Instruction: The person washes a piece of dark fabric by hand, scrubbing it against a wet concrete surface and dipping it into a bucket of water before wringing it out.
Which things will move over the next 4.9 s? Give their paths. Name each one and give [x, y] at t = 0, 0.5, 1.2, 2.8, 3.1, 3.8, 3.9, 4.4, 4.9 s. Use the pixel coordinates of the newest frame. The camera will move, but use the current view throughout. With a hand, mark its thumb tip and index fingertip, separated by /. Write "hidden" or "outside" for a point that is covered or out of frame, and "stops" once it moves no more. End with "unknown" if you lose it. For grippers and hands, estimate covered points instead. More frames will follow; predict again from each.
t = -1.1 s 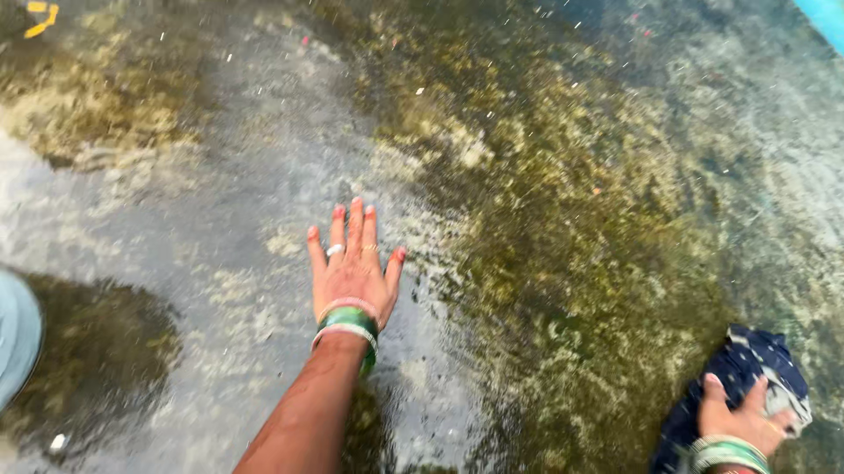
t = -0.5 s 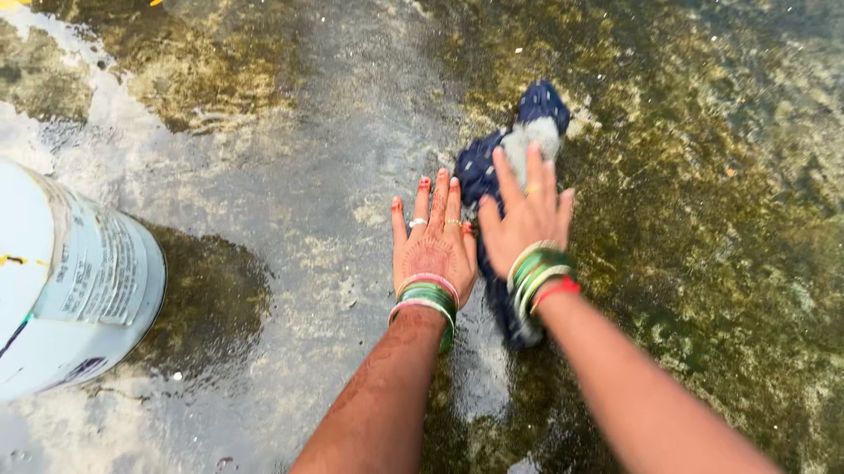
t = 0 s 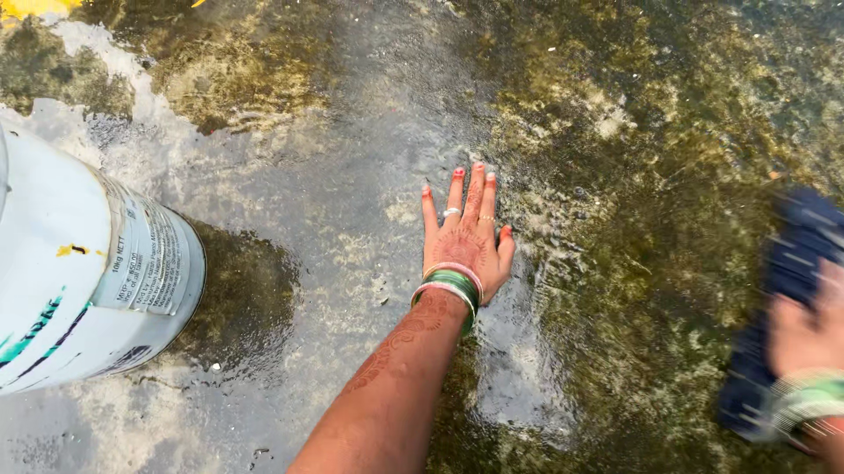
dark navy patterned cloth: [789, 303] [721, 278] [632, 246] outside [738, 286] [472, 169] [465, 166] [685, 134] outside
left hand: [502, 228]/[485, 172] [519, 210]/[500, 157] [505, 221]/[491, 165] [484, 213]/[492, 168] [496, 204]/[493, 159] [460, 192]/[433, 141] [458, 190]/[428, 141] [463, 191]/[437, 141] [449, 193]/[430, 144]

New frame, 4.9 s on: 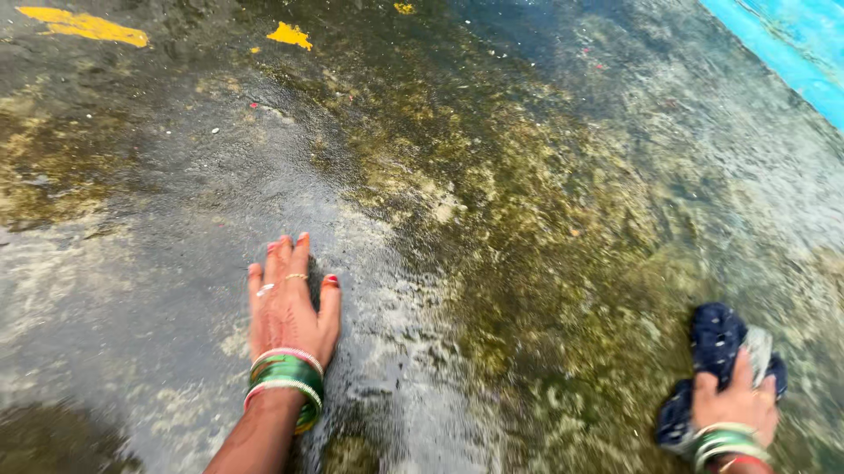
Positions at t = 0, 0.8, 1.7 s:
dark navy patterned cloth: [720, 371] [415, 367] outside
left hand: [329, 280]/[297, 236] [423, 357]/[346, 201] outside
right hand: [701, 368]/[744, 344] [437, 314]/[411, 273] outside

